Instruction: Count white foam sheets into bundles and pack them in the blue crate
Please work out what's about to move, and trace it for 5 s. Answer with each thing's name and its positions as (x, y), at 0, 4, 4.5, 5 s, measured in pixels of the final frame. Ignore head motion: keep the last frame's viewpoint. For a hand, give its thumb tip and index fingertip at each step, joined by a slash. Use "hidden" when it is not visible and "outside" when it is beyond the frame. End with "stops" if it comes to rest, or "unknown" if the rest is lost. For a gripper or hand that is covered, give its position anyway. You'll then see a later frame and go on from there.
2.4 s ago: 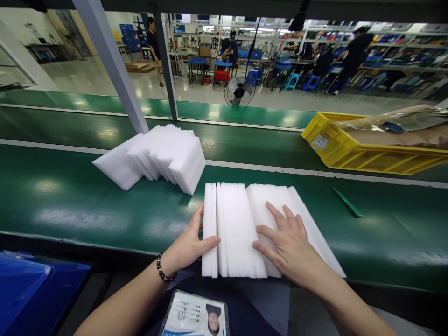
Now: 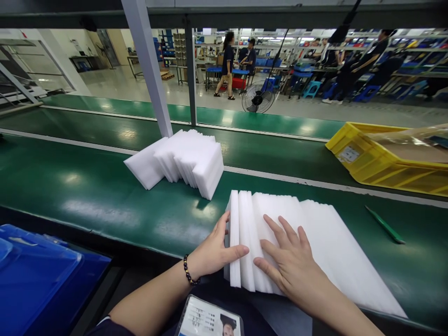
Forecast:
stack of white foam sheets: (294, 245) hidden outside outside

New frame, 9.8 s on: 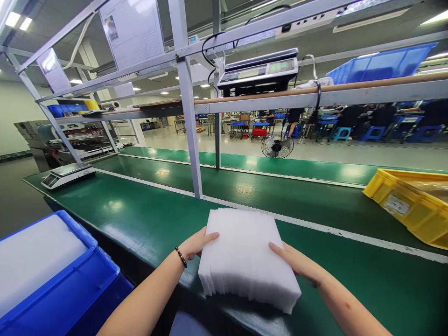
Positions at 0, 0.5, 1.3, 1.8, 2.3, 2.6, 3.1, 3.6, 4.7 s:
stack of white foam sheets: (245, 257) (251, 261) (258, 272) (259, 273) (260, 275) (262, 275) (262, 272) (264, 273) (258, 269)
left hand: (218, 233)/(218, 232) (205, 225)/(210, 239) (219, 256)/(208, 236) (224, 268)/(212, 242) stops
right hand: (271, 241)/(266, 240) (302, 240)/(283, 248) (293, 259)/(290, 254) (292, 259)/(284, 251) (297, 259)/(288, 250) (292, 259)/(285, 258) (275, 267)/(282, 268) (282, 267)/(284, 257) (257, 269)/(269, 269)

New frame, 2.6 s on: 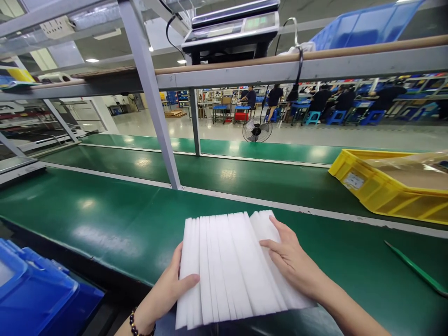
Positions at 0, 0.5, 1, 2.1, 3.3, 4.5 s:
stack of white foam sheets: (237, 269) (239, 267) (242, 267) (243, 264) (251, 265) (256, 262)
right hand: (267, 248)/(260, 246) (249, 260)/(257, 256) (257, 258)/(260, 243) (231, 264)/(244, 258) (204, 266)/(224, 257) (221, 265)/(227, 234)

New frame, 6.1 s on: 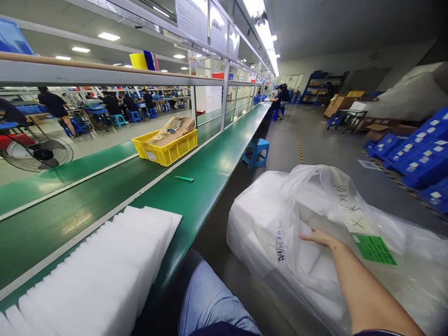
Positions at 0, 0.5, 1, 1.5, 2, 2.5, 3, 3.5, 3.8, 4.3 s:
stack of white foam sheets: (102, 275) (102, 275) (102, 275) (117, 275) (130, 257) (91, 298) (98, 281) (69, 281) (99, 285) (96, 299)
single white foam sheet: (311, 233) (339, 233) (84, 240) (115, 242) hidden hidden hidden hidden hidden hidden
right hand: (306, 227)/(312, 233) (331, 202)/(338, 220) (109, 224)/(126, 193) (72, 241)/(79, 231) (141, 204)/(145, 219) (52, 280)/(79, 278) (75, 237)/(92, 247) unknown

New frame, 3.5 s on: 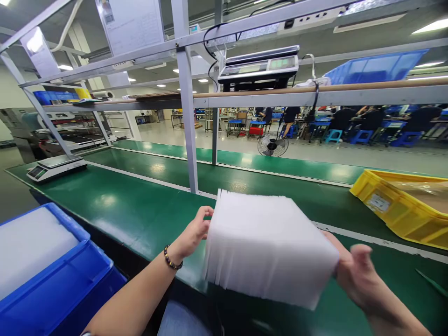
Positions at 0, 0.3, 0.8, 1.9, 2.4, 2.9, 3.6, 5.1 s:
stack of white foam sheets: (265, 246) (257, 261) (251, 265) (252, 264) (250, 263) (249, 263) (251, 262) (262, 261)
left hand: (210, 222)/(215, 219) (222, 245)/(215, 238) (223, 251)/(212, 229) (221, 250)/(212, 232) (220, 251)/(211, 231) (220, 250)/(212, 231) (219, 250)/(212, 230) (218, 250)/(209, 228)

